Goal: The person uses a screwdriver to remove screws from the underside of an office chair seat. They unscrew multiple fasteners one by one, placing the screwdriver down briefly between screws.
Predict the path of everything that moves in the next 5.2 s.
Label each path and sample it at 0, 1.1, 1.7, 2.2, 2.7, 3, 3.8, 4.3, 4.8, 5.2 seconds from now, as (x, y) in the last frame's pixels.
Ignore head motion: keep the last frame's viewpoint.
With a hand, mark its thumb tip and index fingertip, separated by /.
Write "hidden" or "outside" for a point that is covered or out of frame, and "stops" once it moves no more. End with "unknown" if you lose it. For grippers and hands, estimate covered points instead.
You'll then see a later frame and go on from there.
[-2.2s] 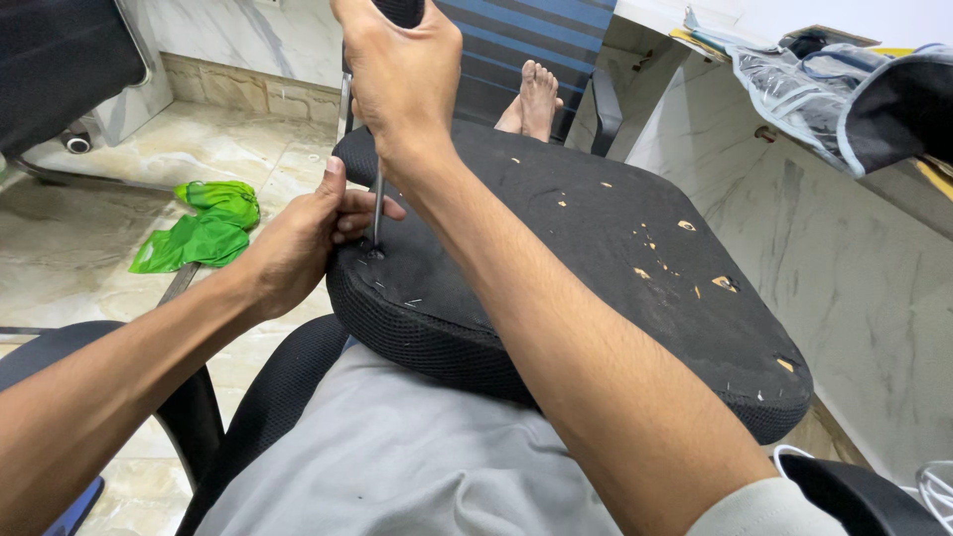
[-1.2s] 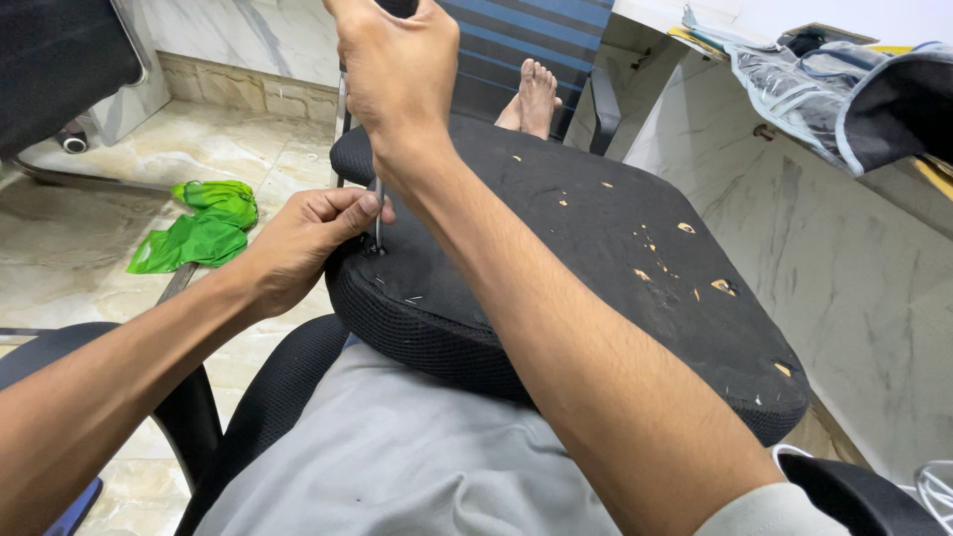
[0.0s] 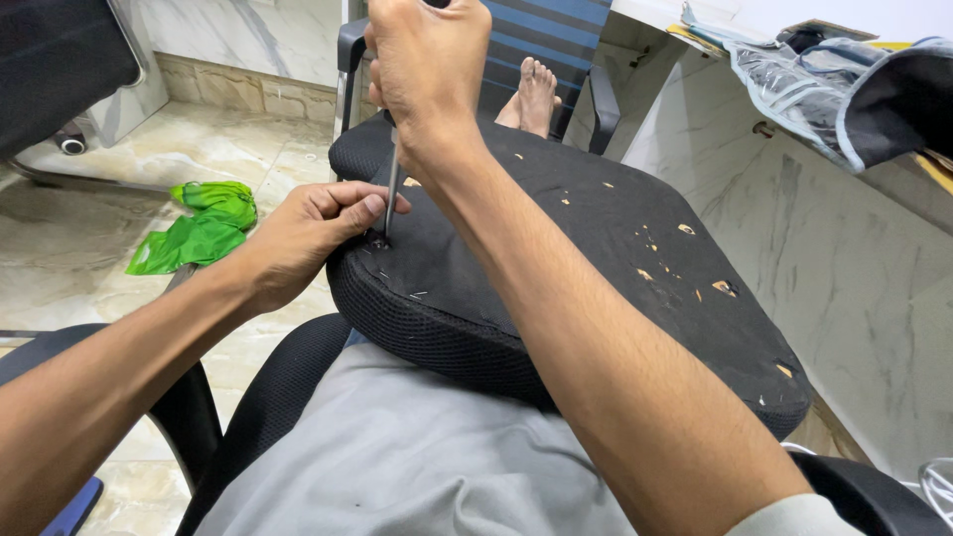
black-handled screwdriver: (405, 98) (410, 105) (391, 119) (380, 129) (392, 141) (305, 152) (409, 113) (430, 110) stops
small metal screw: (383, 243) (381, 245) (374, 256) (380, 266) (390, 272) (399, 267) (395, 252) stops
left hand: (379, 203)/(403, 214) (382, 211)/(395, 225) (372, 223)/(388, 239) (364, 192)/(393, 247) (378, 201)/(406, 258) (372, 196)/(412, 250) (398, 205)/(428, 222) (388, 194)/(421, 209) stops
right hand: outside/(390, 36) outside/(416, 29) outside/(375, 47) (325, 30)/(350, 79) (341, 50)/(383, 97) (215, 114)/(267, 130) outside/(409, 30) outside/(428, 21) outside/(422, 23) outside/(420, 18)

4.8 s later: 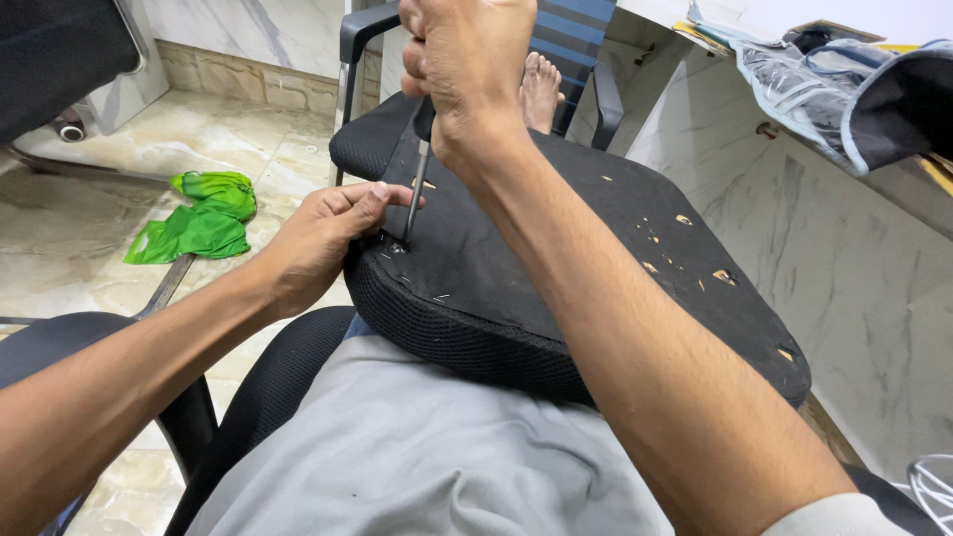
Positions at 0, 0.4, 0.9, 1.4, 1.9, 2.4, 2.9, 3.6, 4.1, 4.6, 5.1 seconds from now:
black-handled screwdriver: (427, 107) (426, 107) (410, 104) (442, 138) (429, 143) (411, 120) (429, 126) (434, 115) (437, 113) (435, 106) (429, 101)
small metal screw: (399, 247) (398, 248) (391, 246) (409, 272) (409, 277) (411, 261) (412, 268) (410, 260) (408, 258) (410, 254) (412, 251)
left hand: (385, 189)/(418, 207) (384, 191)/(416, 208) (367, 212)/(369, 220) (380, 244)/(365, 238) (385, 246)/(368, 245) (382, 231)/(363, 220) (388, 239)/(366, 226) (382, 229)/(366, 220) (382, 234)/(387, 212) (429, 241)/(430, 239) (422, 226)/(429, 235)
right hand: outside/(426, 15) outside/(424, 9) outside/(394, 22) outside/(446, 57) (403, 12)/(441, 72) outside/(369, 24) (406, 0)/outside outside/(417, 2) outside outside (438, 14)/(415, 34)

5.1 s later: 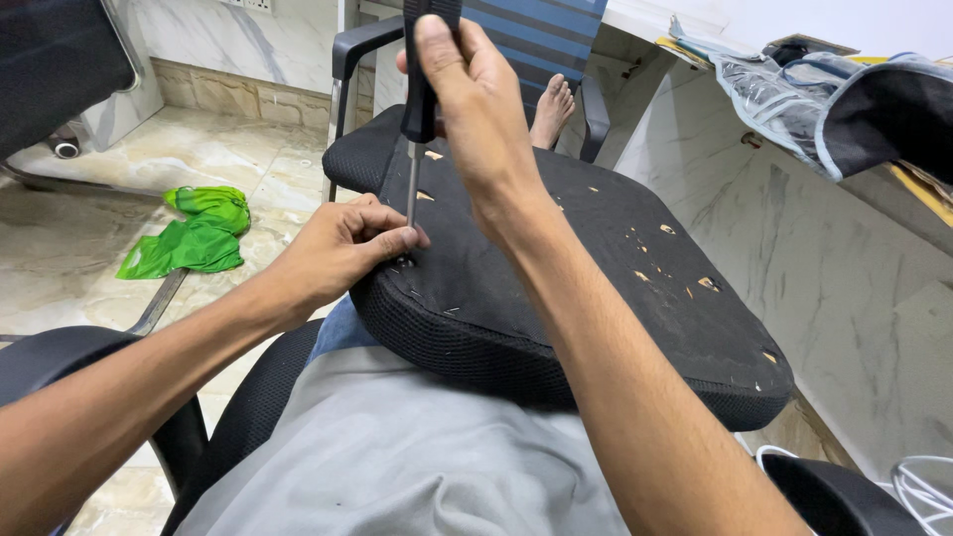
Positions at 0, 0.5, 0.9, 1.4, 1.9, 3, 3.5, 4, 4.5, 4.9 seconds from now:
left hand: (415, 237)/(422, 246) (409, 232)/(419, 229) (410, 239)/(412, 235) (411, 234)/(410, 233) (406, 230)/(409, 228) (410, 228)/(419, 232) (409, 236)/(415, 232) (409, 233)/(416, 229) (408, 240)/(417, 239) (409, 246)/(417, 247)
right hand: (427, 32)/(405, 51) (442, 48)/(412, 63) (391, 85)/(404, 56) (399, 93)/(420, 61) (405, 86)/(401, 62) (411, 88)/(402, 80) (392, 100)/(392, 92) (400, 103)/(410, 88) (397, 101)/(411, 69) (416, 103)/(426, 72)

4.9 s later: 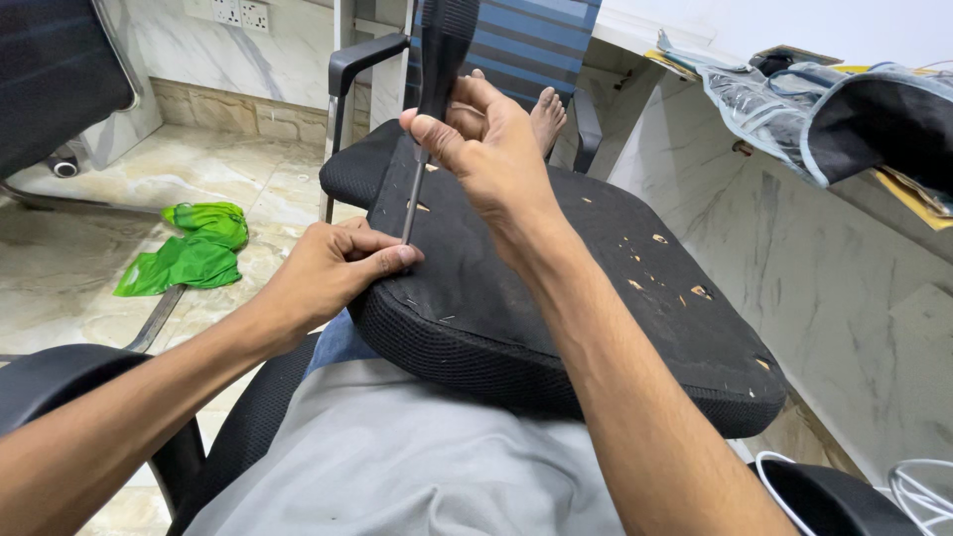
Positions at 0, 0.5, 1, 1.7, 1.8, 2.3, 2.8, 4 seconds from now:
black-handled screwdriver: (429, 122) (410, 119) (406, 121) (427, 118) stops
right hand: (411, 118)/(421, 88) (399, 110)/(386, 97) (400, 110)/(400, 89) (420, 106)/(409, 91) (414, 120)/(412, 106) (401, 108)/(406, 100) (403, 116)/(417, 87) (408, 124)/(415, 106)

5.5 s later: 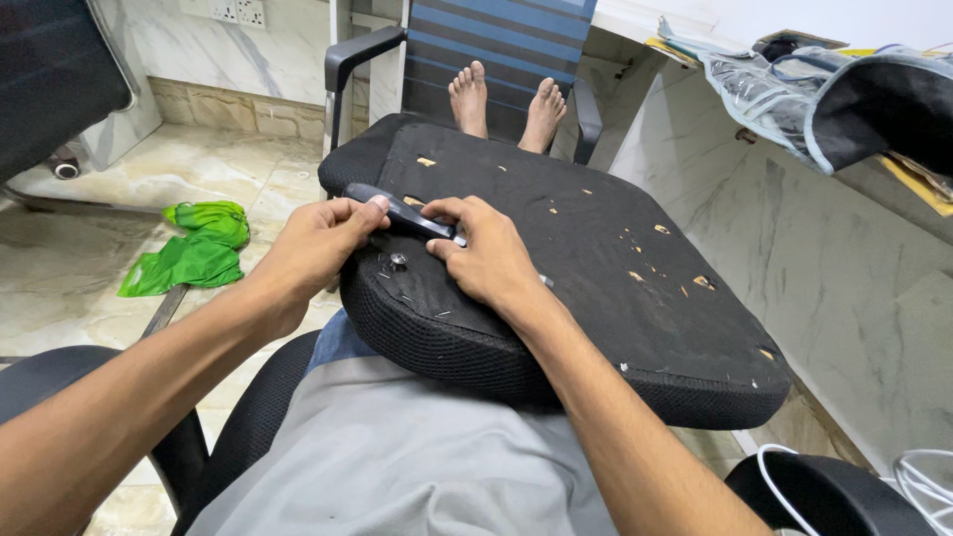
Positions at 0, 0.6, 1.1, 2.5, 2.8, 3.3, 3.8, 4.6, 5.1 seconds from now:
black-handled screwdriver: (432, 228) (386, 235) (381, 244) (407, 243) (417, 239) (425, 237) (428, 239) (426, 237) (421, 231)
black chair seat cushion: (557, 275) (545, 271) stops
small metal screw: (398, 262) (398, 262) (398, 262) (372, 269) (370, 267) (368, 265) (367, 267) (365, 270) hidden
left hand: (380, 204)/(383, 235) (359, 214)/(344, 213) (359, 214)/(350, 214) (363, 225)/(336, 234) (357, 237)/(353, 219) (367, 232)/(379, 215) (368, 232)/(379, 219) (380, 234)/(385, 212) (388, 200)/(402, 137)
right hand: (432, 250)/(428, 213) (387, 243)/(380, 210) (388, 278)/(362, 254) (369, 278)/(352, 267) (357, 272)/(359, 257) (365, 279)/(350, 249) (364, 277)/(369, 261) (449, 232)/(419, 197) (444, 215)/(418, 206)

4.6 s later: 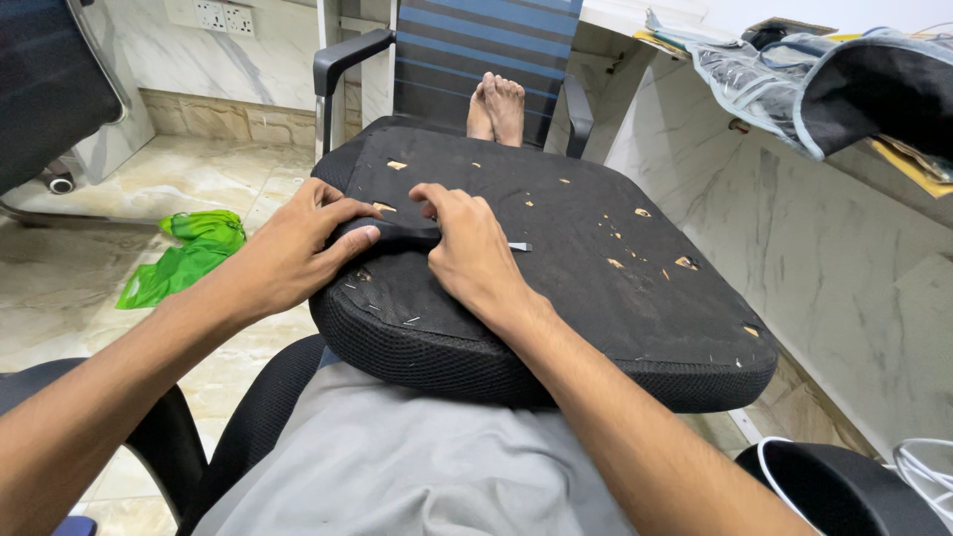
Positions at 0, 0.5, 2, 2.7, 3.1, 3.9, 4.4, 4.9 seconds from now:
left hand: (375, 237)/(379, 215) (382, 203)/(394, 139) (358, 232)/(384, 216) (358, 233)/(385, 213) (355, 232)/(386, 217) (362, 231)/(388, 216) (410, 222)/(402, 219) (423, 219)/(411, 220)
right hand: (444, 233)/(413, 198) (439, 215)/(413, 208) (365, 270)/(363, 259) (352, 277)/(368, 248) (355, 278)/(364, 259) (446, 212)/(426, 193) (426, 211)/(440, 192) (429, 188)/(434, 206)

